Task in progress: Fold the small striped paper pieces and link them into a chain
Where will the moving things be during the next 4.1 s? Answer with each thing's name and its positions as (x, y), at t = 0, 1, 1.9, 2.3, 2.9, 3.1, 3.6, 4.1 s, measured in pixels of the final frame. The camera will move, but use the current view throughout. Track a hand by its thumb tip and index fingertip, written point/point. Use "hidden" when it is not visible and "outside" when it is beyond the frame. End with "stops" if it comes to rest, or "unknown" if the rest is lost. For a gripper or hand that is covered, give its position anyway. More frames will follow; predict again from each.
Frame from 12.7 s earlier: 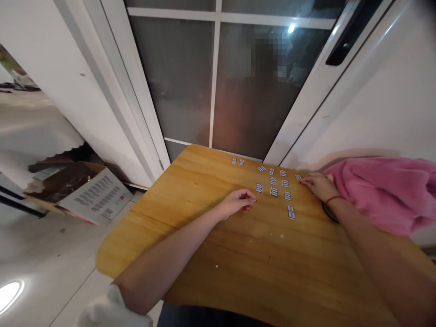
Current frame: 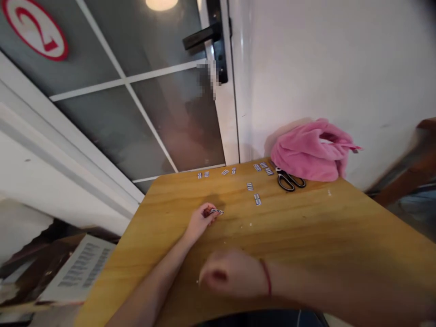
small stack of striped paper pieces: (215, 212) (221, 216) (222, 218) (222, 218) (222, 218) (222, 219) (220, 216) (264, 177)
left hand: (219, 211)/(215, 211) (221, 218)/(221, 218) (219, 221)/(219, 221) (220, 222)/(219, 222) (220, 221)/(219, 223) (220, 221)/(218, 223) (220, 219)/(217, 219) (217, 214)/(217, 216)

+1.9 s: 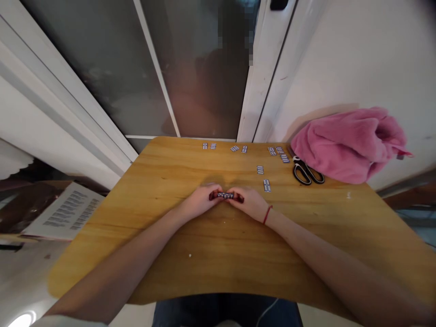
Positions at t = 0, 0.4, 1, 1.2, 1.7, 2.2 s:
small stack of striped paper pieces: (225, 195) (226, 196) (225, 196) (226, 197) (225, 193) (281, 163)
right hand: (228, 200)/(227, 197) (228, 200)/(226, 197) (229, 200)/(228, 198) (230, 199)/(231, 200) (231, 197)/(227, 196) (281, 162)/(281, 160)

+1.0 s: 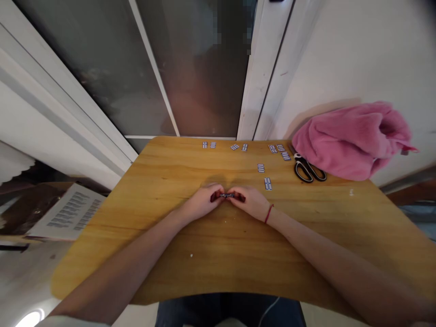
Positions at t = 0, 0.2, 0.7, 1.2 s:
small stack of striped paper pieces: (226, 195) (226, 196) (225, 193) (282, 161)
right hand: (230, 199)/(228, 197) (231, 198)/(231, 199) (232, 196)/(228, 195) (282, 160)/(282, 157)

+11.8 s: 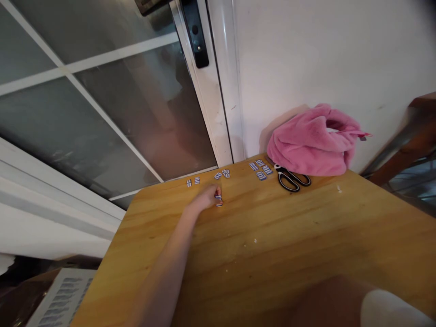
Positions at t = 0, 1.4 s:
striped paper piece: (218, 197) (215, 183)
left hand: (219, 201)/(219, 197) (212, 181)/(217, 181)

